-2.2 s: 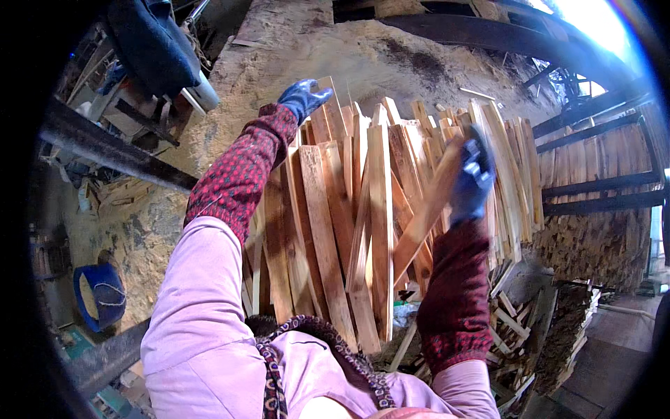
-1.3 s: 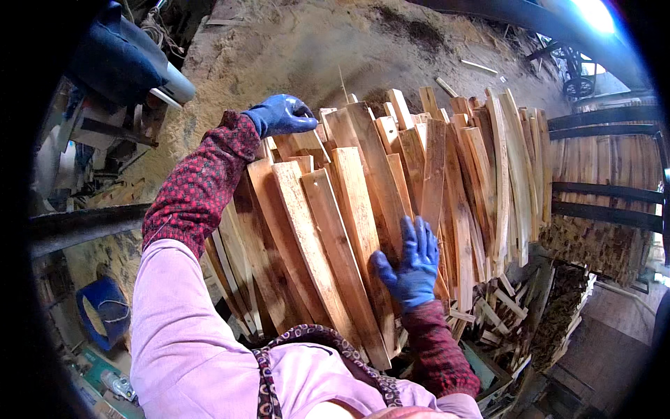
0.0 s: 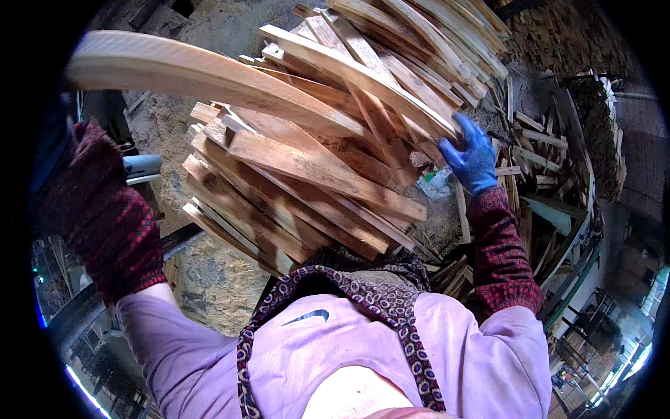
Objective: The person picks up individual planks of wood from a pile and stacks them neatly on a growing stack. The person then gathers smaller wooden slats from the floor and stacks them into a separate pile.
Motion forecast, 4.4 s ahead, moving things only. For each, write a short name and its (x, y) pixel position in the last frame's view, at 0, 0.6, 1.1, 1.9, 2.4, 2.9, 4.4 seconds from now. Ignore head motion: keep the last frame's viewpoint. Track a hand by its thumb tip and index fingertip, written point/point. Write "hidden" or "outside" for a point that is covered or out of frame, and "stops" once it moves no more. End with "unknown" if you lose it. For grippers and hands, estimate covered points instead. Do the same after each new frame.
wide curved wooden plank: (225, 82) (304, 151) (441, 168) (532, 256) (558, 276) (573, 276) (569, 282)
pale curved wooden plank: (366, 82) (384, 94) hidden hidden hidden hidden hidden
left hand: (148, 86)/(147, 75) (150, 27)/outside (395, 36)/(444, 26) (428, 103)/(409, 102) (504, 154)/(498, 142) (572, 237)/(567, 237) (566, 284)/(560, 289)
right hand: (440, 147)/(452, 118) (454, 205)/(437, 201) (518, 239)/(508, 216) (522, 278)/(519, 278) (552, 292)/(560, 293) (573, 287)/(566, 285) (570, 290)/(563, 290)

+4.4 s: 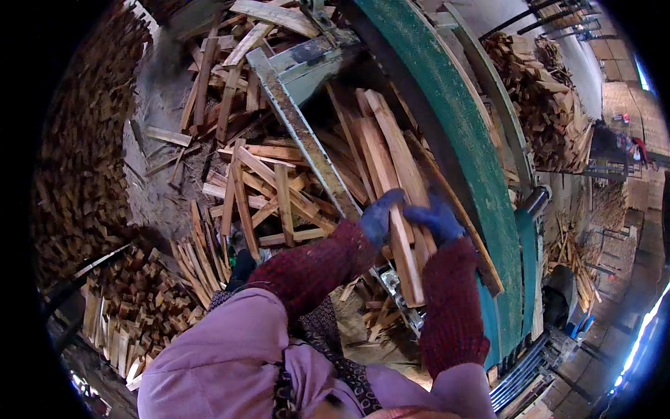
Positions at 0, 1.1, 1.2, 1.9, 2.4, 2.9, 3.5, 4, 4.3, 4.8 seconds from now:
wide curved wooden plank: (403, 168) (221, 224) (229, 204) hidden hidden hidden hidden hidden hidden hidden
narrow pale wooden plank: (392, 215) (223, 259) (223, 240) hidden hidden hidden hidden hidden hidden hidden
bark-edged wooden slat: hidden hidden hidden (270, 226) (327, 209) (194, 259) (196, 225) stops
tan flat wooden plank: hidden hidden hidden hidden hidden hidden hidden (234, 217) (235, 200) (247, 222)
bundle of light wooden planks: hidden hidden hidden hidden hidden (249, 196) (249, 196) (249, 192) (258, 195) (262, 190)
left hand: (398, 192)/(408, 199) (225, 254)/(229, 250) (228, 239)/(231, 236) (271, 240)/(278, 232) (293, 242)/(307, 239) (197, 288)/(184, 283) (180, 255)/(187, 250) (225, 245)/(224, 241) (236, 210)/(237, 207) (256, 215)/(258, 216)
right hand: (408, 211)/(413, 193) (221, 242)/(236, 231) (239, 239)/(253, 224) (407, 205)/(420, 180) (377, 204)/(388, 193) (405, 182)/(409, 176) (200, 290)/(203, 286) (285, 234)/(296, 228) (281, 231)/(288, 225) (278, 207)/(285, 189)

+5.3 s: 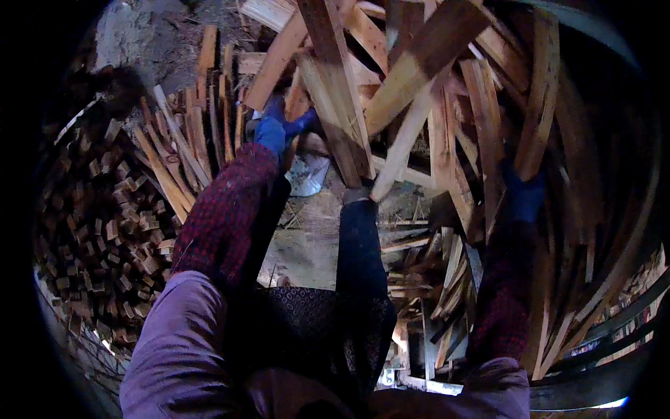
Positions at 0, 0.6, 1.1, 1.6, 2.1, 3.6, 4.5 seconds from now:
long bowed wooden plank: (541, 94) (518, 84) (435, 73) hidden hidden hidden hidden
bundle of light wooden planks: (377, 89) (365, 101) (357, 103) (365, 112) (306, 120) (345, 157) (182, 277)
left hand: (312, 111)/(284, 92) (269, 76)/(259, 66) (283, 47)/(263, 44) (293, 111)/(292, 109) (258, 132)/(277, 124) (309, 173)/(284, 145) (123, 280)/(144, 194)
right hand: (509, 168)/(532, 165) (479, 171)/(501, 159) (399, 135)/(440, 103) (408, 117)/(428, 71) (324, 190)/(353, 149) (381, 155)/(355, 148) unknown

